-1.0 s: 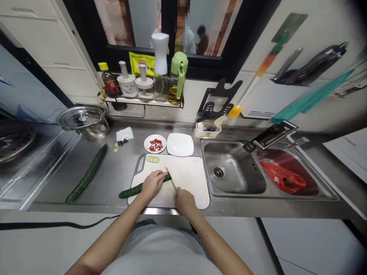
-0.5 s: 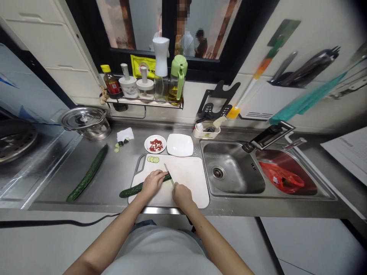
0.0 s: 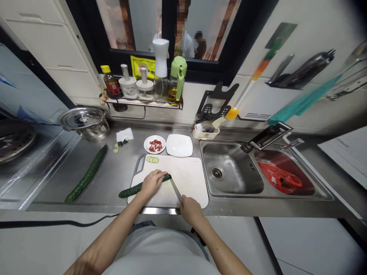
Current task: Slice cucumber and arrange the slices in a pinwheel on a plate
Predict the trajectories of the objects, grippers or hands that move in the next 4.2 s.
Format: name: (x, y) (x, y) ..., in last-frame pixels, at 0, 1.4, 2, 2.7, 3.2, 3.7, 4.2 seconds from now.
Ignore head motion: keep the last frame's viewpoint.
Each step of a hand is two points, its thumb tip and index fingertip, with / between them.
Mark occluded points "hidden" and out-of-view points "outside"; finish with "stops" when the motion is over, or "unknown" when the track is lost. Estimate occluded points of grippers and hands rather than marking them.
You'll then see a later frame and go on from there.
kitchen knife with black handle: (177, 192) (184, 185) (185, 183) (185, 182) (184, 181) (186, 179) (185, 171)
thin round cucumber slice: hidden (173, 177) (161, 163) stops
left hand: (163, 176)/(167, 173) (172, 177)/(173, 173) (159, 163)/(160, 161) (158, 160)/(158, 158) (158, 161)/(158, 160) (154, 163)/(154, 160) (160, 171)/(161, 169)
right hand: (185, 202)/(182, 202) (192, 192)/(190, 180) (195, 193)/(194, 183) (195, 192)/(194, 183) (194, 191)/(194, 182) (195, 189)/(193, 184) (189, 181)/(187, 183)

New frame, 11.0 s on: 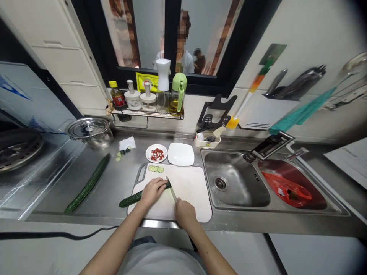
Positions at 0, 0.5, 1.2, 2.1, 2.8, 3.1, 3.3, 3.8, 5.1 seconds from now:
kitchen knife with black handle: (173, 193) (173, 194) (171, 189) (175, 197) (172, 189) (175, 194) (177, 193) (181, 189) (188, 193)
left hand: (165, 185)/(168, 182) (165, 185)/(168, 182) (165, 185)/(168, 182) (165, 185)/(168, 182) (165, 185)/(168, 182) (165, 185)/(168, 181) (165, 184)/(168, 182) (165, 183)/(167, 181) (174, 184)/(175, 185)
right hand: (179, 204)/(178, 204) (180, 204)/(178, 205) (178, 200)/(176, 200) (182, 209)/(180, 208) (178, 198)/(176, 199) (181, 204)/(180, 206) (184, 203)/(183, 205) (190, 198)/(189, 199) (201, 201)/(197, 190)

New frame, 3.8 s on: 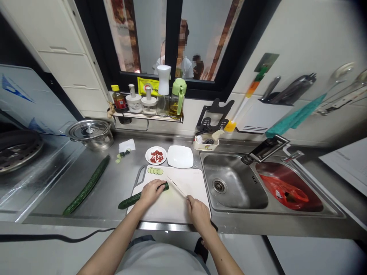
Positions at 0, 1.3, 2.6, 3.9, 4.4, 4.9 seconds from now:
kitchen knife with black handle: (180, 191) (187, 195) (187, 193) (178, 188) (173, 190) (173, 189)
thin round cucumber slice: hidden (174, 189) (163, 173) stops
left hand: (164, 185)/(166, 182) (173, 186)/(174, 186) (162, 172)/(161, 171) (164, 189)/(166, 185) stops
right hand: (189, 200)/(188, 201) (200, 203)/(196, 192) (201, 205)/(198, 195) (183, 197)/(183, 200) (180, 200)/(179, 202) (180, 201)/(179, 202)

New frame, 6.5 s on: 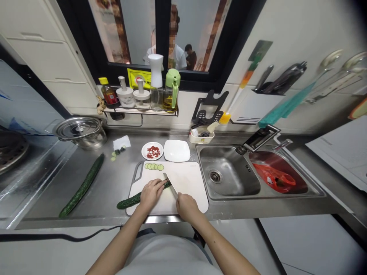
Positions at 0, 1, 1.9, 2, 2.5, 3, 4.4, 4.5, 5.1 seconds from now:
right hand: (180, 200)/(178, 199) (178, 198)/(176, 198) (177, 198)/(175, 197) (177, 198)/(175, 197) (179, 201)/(177, 200) (177, 199)/(175, 198) (178, 198)/(176, 198) (178, 200)/(176, 200) (176, 193)/(175, 193)

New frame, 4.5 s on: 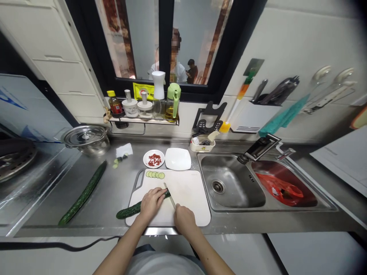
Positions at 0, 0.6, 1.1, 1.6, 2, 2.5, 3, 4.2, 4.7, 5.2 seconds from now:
kitchen knife with black handle: (171, 199) (170, 194) (173, 201) (171, 195) (172, 197) (177, 192) (179, 193) (188, 198) stops
thin round cucumber slice: hidden hidden hidden hidden hidden hidden (170, 186) (165, 178) stops
left hand: (163, 195)/(167, 190) (164, 194)/(168, 189) (163, 194)/(167, 189) (163, 194)/(166, 189) (163, 193)/(166, 188) (161, 190)/(164, 187) (156, 183)/(158, 181) (160, 176)/(162, 172) (162, 175)/(164, 174) (160, 177)/(165, 176)
right hand: (179, 211)/(177, 210) (177, 203)/(175, 203) (180, 213)/(178, 213) (178, 206)/(176, 206) (179, 207)/(177, 207) (187, 202)/(185, 201) (190, 204)/(188, 193) (201, 210)/(199, 199) stops

